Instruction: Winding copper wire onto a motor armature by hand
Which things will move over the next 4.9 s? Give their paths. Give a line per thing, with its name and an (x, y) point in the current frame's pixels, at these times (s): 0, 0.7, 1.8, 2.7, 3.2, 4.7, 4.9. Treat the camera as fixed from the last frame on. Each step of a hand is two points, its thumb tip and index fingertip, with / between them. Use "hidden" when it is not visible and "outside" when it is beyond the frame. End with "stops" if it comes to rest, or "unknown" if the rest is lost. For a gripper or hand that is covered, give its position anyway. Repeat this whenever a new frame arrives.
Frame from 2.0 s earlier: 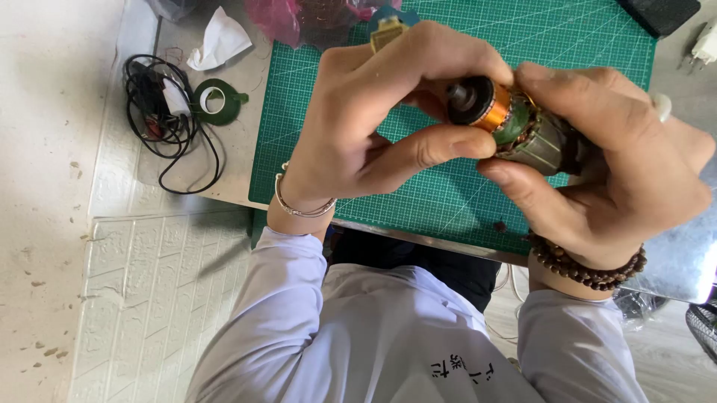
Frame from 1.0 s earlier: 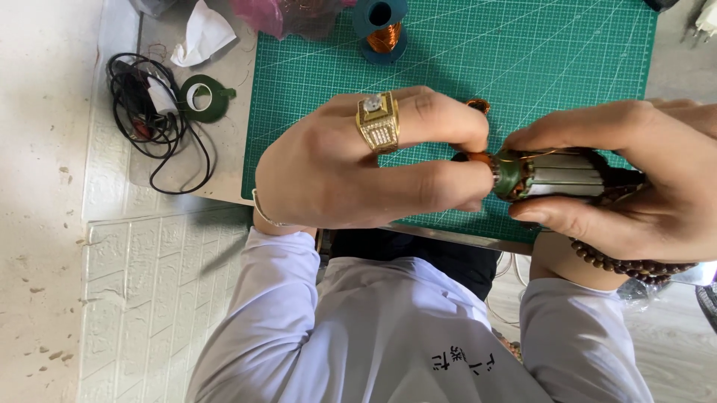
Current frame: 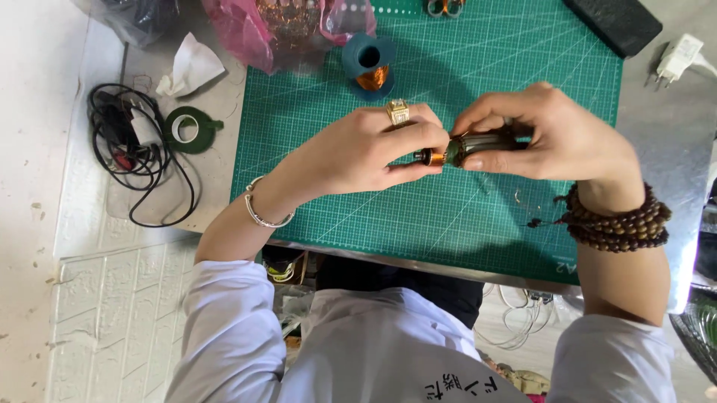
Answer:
motor armature: (468, 148) (468, 164) (539, 167) (523, 146) (490, 140) (491, 72) (479, 79)
left hand: (435, 170)/(438, 150) (434, 180)/(434, 170) (470, 137)/(489, 166) (481, 149)/(483, 152) (466, 151)/(478, 126) (499, 66)/(516, 48) (508, 97)/(518, 62)
right hand: (465, 169)/(455, 138) (462, 188)/(449, 156) (526, 205)/(517, 139) (529, 165)/(487, 119) (492, 81)/(502, 86) outside/(552, 8) outside/(550, 25)

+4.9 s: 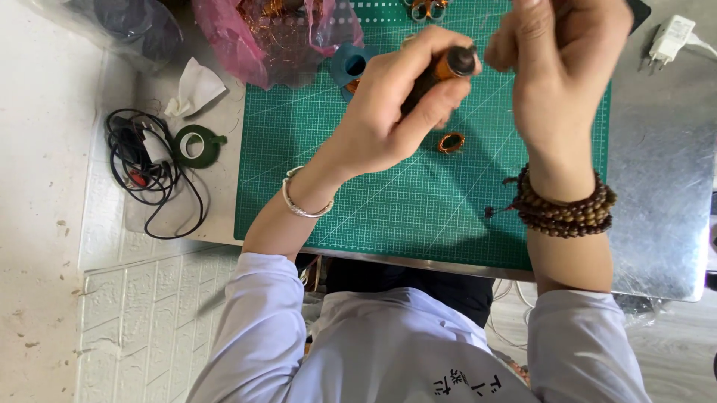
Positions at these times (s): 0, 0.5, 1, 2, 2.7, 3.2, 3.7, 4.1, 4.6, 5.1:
motor armature: (439, 76) (382, 52) (403, 81) (392, 104) (414, 105) (423, 112) (435, 107) (440, 111) (435, 110) (400, 129)
thin copper wire strand: hidden (596, 85) (500, 89) hidden hidden hidden hidden hidden hidden hidden
left hand: (465, 90)/(476, 57) (396, 56)/(417, 64) (430, 86)/(438, 67) (396, 69)/(424, 97) (423, 91)/(421, 115) (412, 90)/(414, 115) (422, 96)/(426, 116) (420, 97)/(436, 112) (417, 101)/(421, 120) (402, 97)/(409, 131)
right hand: outside/(510, 19) (629, 77)/(613, 100) (498, 110)/(495, 74) (493, 107)/(509, 39) (449, 97)/(455, 72) (456, 102)/(456, 80) (455, 116)/(470, 96) (458, 112)/(468, 97) (455, 114)/(468, 100) (479, 131)/(506, 53)

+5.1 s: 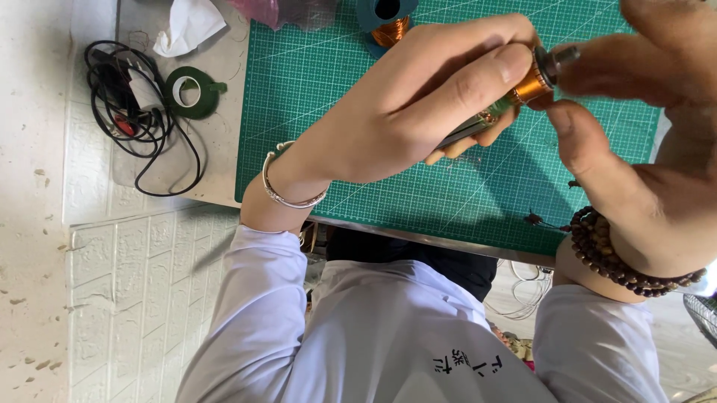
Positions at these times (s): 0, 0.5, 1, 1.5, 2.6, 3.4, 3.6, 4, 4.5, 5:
motor armature: (495, 107) (494, 96) (502, 91) (514, 85) (502, 86) (505, 87) (512, 101) (499, 133) (516, 125) (513, 116)
left hand: (524, 63)/(498, 109) (507, 48)/(545, 70) (512, 44)/(529, 64) (543, 47)/(515, 77) (523, 90)/(485, 107) (525, 86)/(482, 104) (529, 82)/(488, 105) (524, 96)/(511, 127) (533, 115)/(502, 132) (522, 120)/(508, 123)
right hand: (559, 111)/(633, 8) (555, 88)/(559, 89) (549, 82)/(550, 88) (557, 60)/outside (522, 106)/(541, 83) (518, 96)/(545, 79) (526, 115)/(555, 66) (544, 134)/(590, 64) (538, 149)/(566, 81) (525, 135)/(533, 83)

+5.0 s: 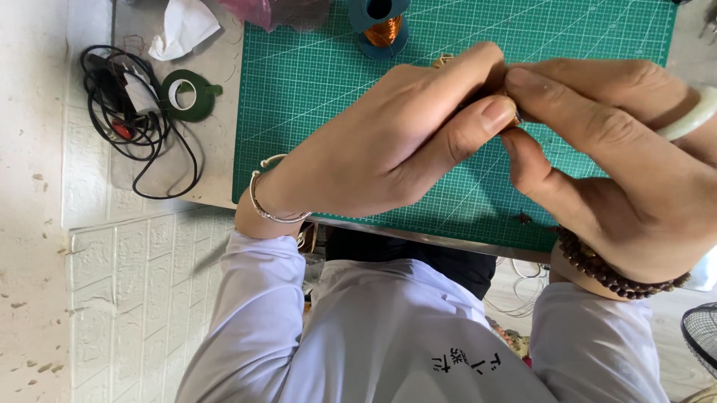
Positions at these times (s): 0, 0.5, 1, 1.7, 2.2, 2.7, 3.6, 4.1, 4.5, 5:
motor armature: (495, 112) (500, 125) (497, 131) (489, 136) (487, 136) (485, 141) (499, 124) (504, 122) (496, 132) (497, 117)
left hand: (500, 115)/(490, 118) (498, 115)/(492, 123) (497, 111)/(470, 139) (506, 102)/(491, 130) (508, 91)/(571, 77) (508, 111)/(535, 124) (513, 105)/(476, 130) (507, 119)/(459, 140) (486, 124)/(463, 150) (495, 119)/(470, 139)
right hand: (510, 130)/(517, 79) (507, 139)/(517, 75) (507, 141)/(527, 85) (534, 130)/(536, 73) (529, 128)/(514, 63) (512, 129)/(504, 80) (518, 115)/(512, 55) (506, 134)/(505, 76) (498, 144)/(505, 95) (500, 128)/(505, 84)

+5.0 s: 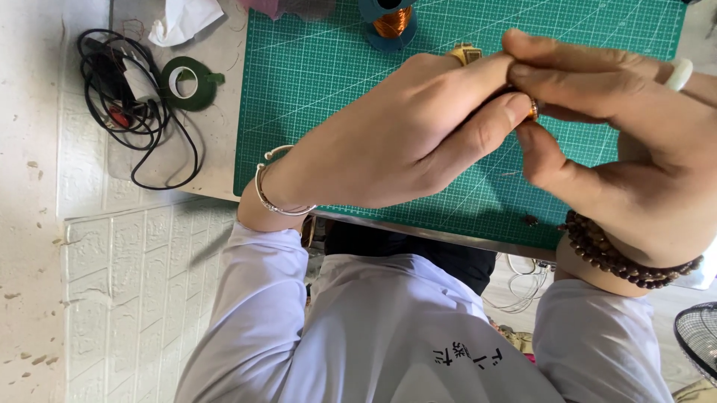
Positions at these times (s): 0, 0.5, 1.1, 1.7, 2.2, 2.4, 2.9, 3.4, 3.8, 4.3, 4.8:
motor armature: (518, 110) (514, 101) (517, 69) (537, 72) (535, 75) (535, 70) (537, 71) (551, 79) (558, 89) (557, 84) (554, 89)
left hand: (522, 111)/(490, 131) (509, 106)/(474, 124) (532, 45)/(534, 82) (533, 75)/(574, 42) (527, 82)/(569, 40) (529, 77)/(573, 39) (528, 76)/(578, 36) (526, 92)/(614, 10) (539, 109)/(625, 29) (541, 109)/(612, 1) (552, 101)/(617, 38)
right hand: (517, 122)/(524, 76) (518, 123)/(527, 79) (588, 103)/(623, 47) (536, 127)/(544, 108) (541, 120)/(548, 112) (544, 120)/(549, 107) (535, 111)/(547, 105) (558, 113)/(576, 108) (557, 126)/(579, 118) (563, 114)/(581, 109) (551, 111)/(567, 120)

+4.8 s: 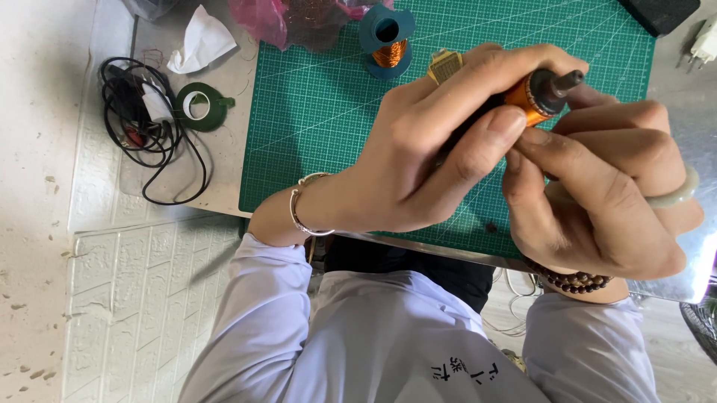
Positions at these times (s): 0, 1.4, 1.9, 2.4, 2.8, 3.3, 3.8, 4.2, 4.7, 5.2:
motor armature: (515, 107) (497, 127) (491, 130) (481, 127) (481, 124) (465, 82) (476, 103) (502, 137) (495, 131) (487, 126)
left hand: (511, 116)/(564, 67) (521, 101)/(535, 124) (515, 104)/(501, 142) (525, 141)/(508, 127) (519, 140)/(508, 146) (484, 55)/(507, 49) (497, 91)/(504, 94) (530, 115)/(535, 125) (525, 117)/(548, 117) (520, 111)/(547, 116)
right hand: (521, 128)/(534, 134) (527, 124)/(568, 78) (505, 132)/(537, 88) (498, 148)/(542, 106) (527, 114)/(533, 86) (595, 131)/(570, 121) (706, 79)/(659, 64) (541, 143)/(563, 75) (525, 134)/(544, 83) (522, 124)/(545, 72)

